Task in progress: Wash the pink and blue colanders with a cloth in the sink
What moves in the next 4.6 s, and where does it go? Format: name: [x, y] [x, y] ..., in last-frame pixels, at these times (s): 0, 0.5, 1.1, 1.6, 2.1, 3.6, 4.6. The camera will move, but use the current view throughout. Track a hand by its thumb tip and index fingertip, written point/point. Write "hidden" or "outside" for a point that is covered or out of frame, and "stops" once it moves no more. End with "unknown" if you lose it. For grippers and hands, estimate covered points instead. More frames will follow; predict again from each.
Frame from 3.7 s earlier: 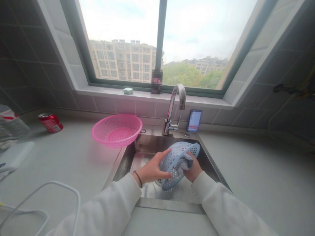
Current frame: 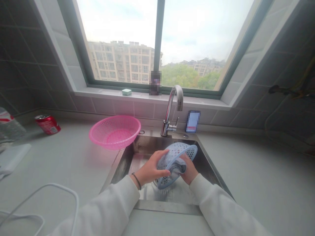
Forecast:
gray cloth: [177, 167] [174, 173] [177, 168] [179, 165] [175, 172] [183, 161] hidden

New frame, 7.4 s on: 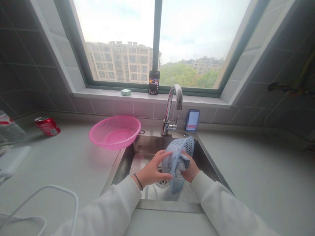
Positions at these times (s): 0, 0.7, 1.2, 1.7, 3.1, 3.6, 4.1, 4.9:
gray cloth: hidden [177, 172] [177, 170] hidden [181, 165] [177, 176] [182, 166] [184, 163]
left hand: [173, 179]/[171, 153] [170, 175]/[171, 152] [171, 174]/[170, 150] [172, 174]/[170, 151] [168, 174]/[171, 152] [169, 178]/[172, 155] [171, 176]/[169, 150] [172, 178]/[169, 150]

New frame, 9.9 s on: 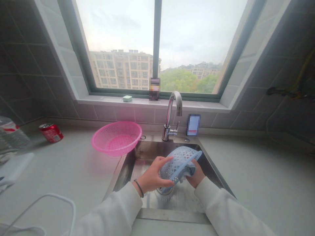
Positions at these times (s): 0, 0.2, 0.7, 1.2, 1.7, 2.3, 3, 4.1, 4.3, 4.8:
gray cloth: [187, 171] [186, 171] [185, 172] [184, 173] [185, 171] [180, 179] [183, 173] [180, 183] [182, 179] [186, 171]

